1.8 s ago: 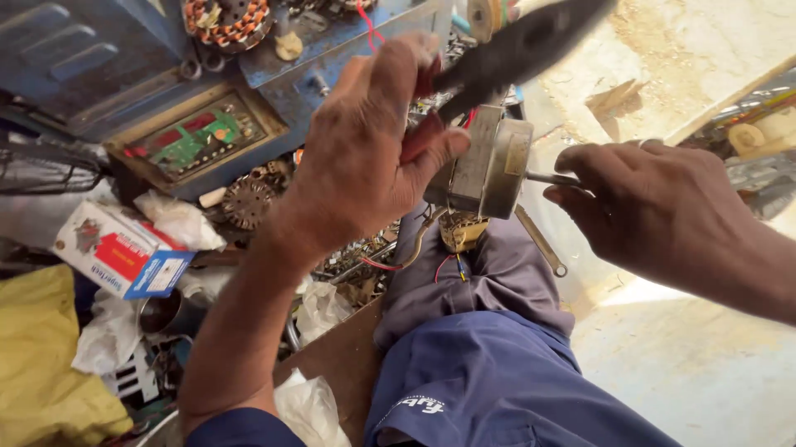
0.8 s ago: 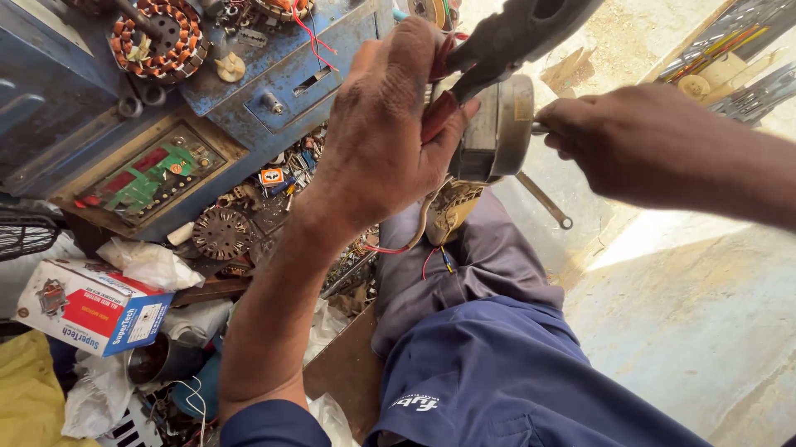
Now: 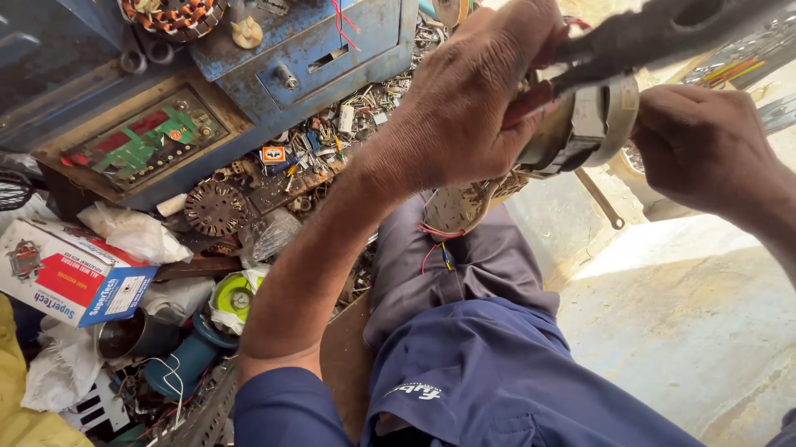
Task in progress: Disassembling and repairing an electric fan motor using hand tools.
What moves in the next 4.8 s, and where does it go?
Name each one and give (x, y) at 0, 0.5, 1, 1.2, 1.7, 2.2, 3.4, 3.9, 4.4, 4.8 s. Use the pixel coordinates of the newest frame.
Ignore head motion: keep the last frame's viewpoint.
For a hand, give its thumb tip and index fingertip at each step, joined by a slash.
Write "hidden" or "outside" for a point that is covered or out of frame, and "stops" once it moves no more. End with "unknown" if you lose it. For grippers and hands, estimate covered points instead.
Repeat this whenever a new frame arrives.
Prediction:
fan motor with shaft and cream plastic neck: (577, 122) (573, 126) (584, 117) (590, 109) (630, 81) (634, 75) (563, 40) (563, 58) (608, 88) (611, 92)
red-handled pliers: (622, 47) (620, 54) (595, 75) (295, 91) (551, 206) (569, 165) (574, 268) (527, 219) (570, 110) (564, 110)
left hand: (543, 97)/(552, 39) (543, 107)/(547, 50) (542, 127)/(549, 68) (424, 132)/(437, 121) (579, 275)/(568, 268) (599, 219)/(590, 200) (552, 211)/(538, 188) (484, 157)/(468, 153) (528, 130)/(522, 62) (549, 133)/(523, 75)
right hand: (630, 120)/(637, 127) (618, 124)/(625, 126) (560, 176)/(555, 86) (585, 183)/(598, 45) (651, 69)/(650, 51) (694, 38)/(669, 70) outside/(608, 20) (645, 5)/(600, 44) (636, 181)/(636, 126) (671, 127)/(672, 120)

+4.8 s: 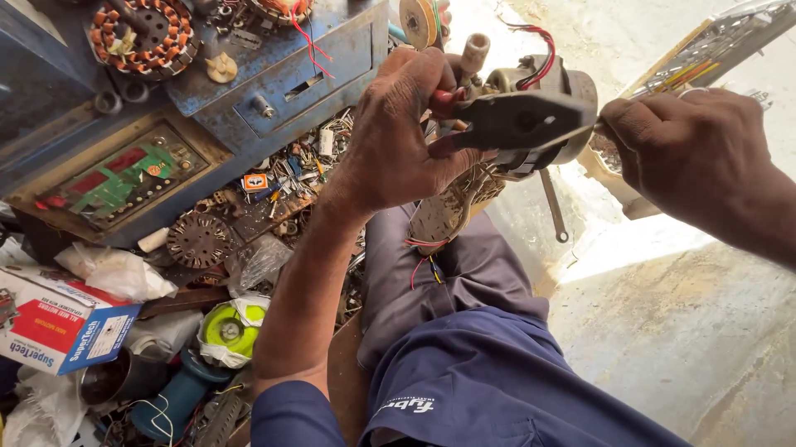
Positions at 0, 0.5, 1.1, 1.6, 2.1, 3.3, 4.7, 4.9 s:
fan motor with shaft and cream plastic neck: (547, 102) (540, 113) (539, 120) (531, 119) (556, 124) (625, 170) (560, 101) (546, 127)
red-handled pliers: (500, 122) (464, 144) (471, 160) (461, 160) (454, 173) (352, 144) (359, 223) (346, 295)
left hand: (491, 144)/(458, 92) (467, 151)/(432, 113) (472, 160)/(434, 121) (455, 160)/(423, 123) (520, 219)/(463, 157) (439, 195)/(452, 199) (381, 215)/(361, 209) (345, 326)/(335, 308)
right hand: (610, 131)/(611, 124) (597, 119)/(598, 102) (599, 139)/(585, 121) (616, 133)/(606, 127) (650, 110)/(591, 54) (718, 151)/(643, 111) (640, 58)/(578, 16) (596, 158)/(572, 50)

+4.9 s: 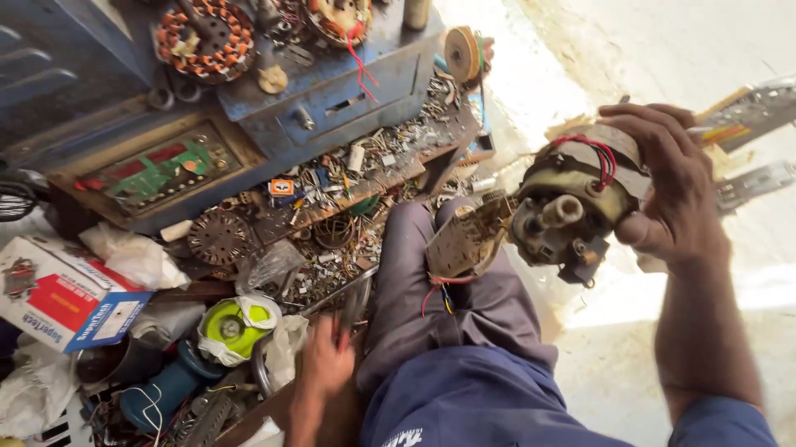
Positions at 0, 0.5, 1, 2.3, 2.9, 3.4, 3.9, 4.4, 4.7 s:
fan motor with shaft and cream plastic neck: (582, 189) (564, 168) (512, 151) (529, 156) (528, 159) (531, 161) (527, 162) (527, 162) (538, 163)
left hand: (344, 343)/(337, 324) (341, 397)/(333, 370) (522, 212)/(537, 98) (527, 210)/(547, 123) (524, 211)/(544, 120) (526, 215)/(550, 120) (534, 218)/(556, 114) (532, 220)/(558, 115) (532, 224)/(558, 119)
right hand: (628, 226)/(613, 124) (569, 234)/(598, 159) (570, 167)/(559, 165) (568, 179)/(580, 171) (574, 173)/(582, 166) (567, 183)/(571, 181) (581, 183)/(573, 187) (566, 190)/(571, 199) (585, 185)/(596, 170)

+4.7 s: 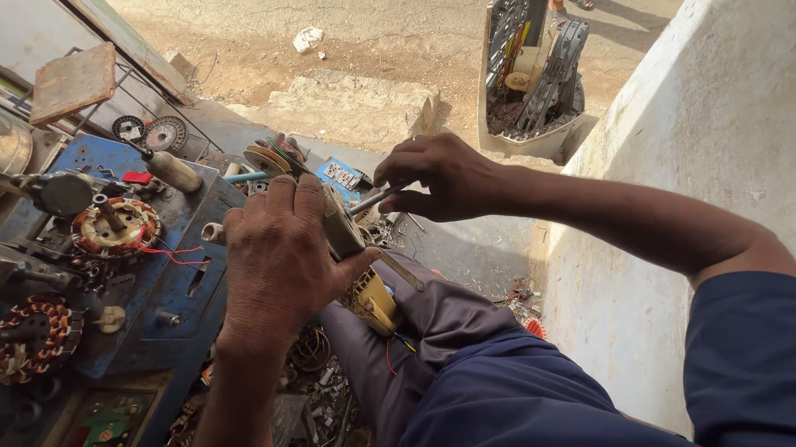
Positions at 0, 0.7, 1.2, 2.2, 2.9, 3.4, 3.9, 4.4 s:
fan motor with shaft and cream plastic neck: (333, 223) (335, 236) (327, 241) (334, 242) (334, 228) stops
left hand: (377, 263)/(311, 189) (362, 264)/(315, 196) (363, 276)/(312, 203) (369, 271)/(306, 198) (368, 260)/(315, 188) (362, 264)/(309, 188) stops
right hand: (381, 203)/(379, 184) (393, 201)/(418, 207) (394, 212)/(413, 209) (403, 224)/(405, 197) (400, 209)/(399, 184) (396, 212)/(402, 182) (392, 216)/(400, 186) (389, 190)/(413, 213)

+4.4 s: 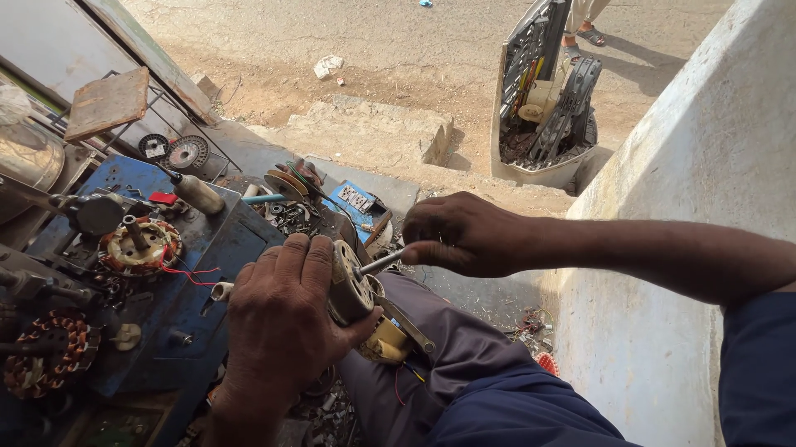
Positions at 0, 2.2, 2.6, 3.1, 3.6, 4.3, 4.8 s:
fan motor with shaft and cream plastic neck: (343, 282) (289, 398) (299, 343) (290, 316) stops
left hand: (375, 317)/(324, 241) (288, 401)/(274, 361) (358, 360)/(294, 281) (355, 335)/(299, 270) (363, 327)/(302, 264) stops
right hand: (406, 240)/(430, 264) (409, 428)/(362, 384) (406, 414)/(365, 373) (403, 407)/(364, 364) stops

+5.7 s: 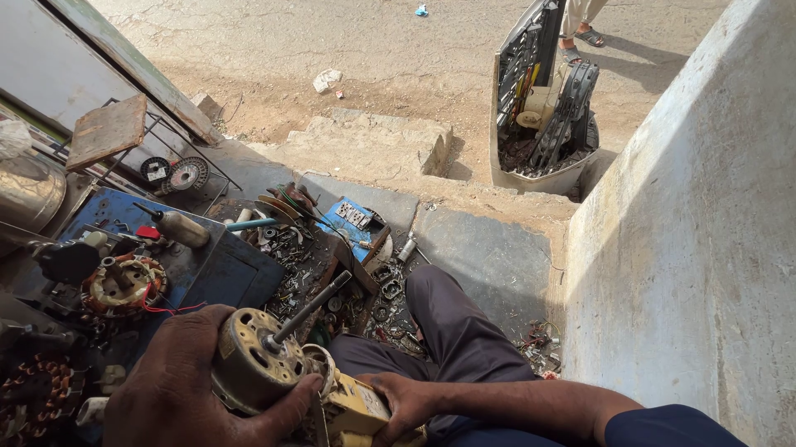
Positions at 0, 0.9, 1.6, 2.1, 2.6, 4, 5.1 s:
fan motor with shaft and cream plastic neck: (255, 360) (253, 359) (259, 357) (257, 360) (256, 351) (257, 414) (256, 424)
left hand: (311, 380)/(243, 314) (305, 387)/(234, 322) (307, 386)/(231, 323) (315, 386)/(232, 319) (305, 389)/(231, 333) outside/(238, 352) outside/(233, 349)
right hand: (378, 446)/(341, 401) outside/(341, 402) (389, 437)/(340, 376) (327, 327)/(293, 300) (309, 332)/(311, 302) (344, 372)/(351, 328) (343, 339)/(404, 362)

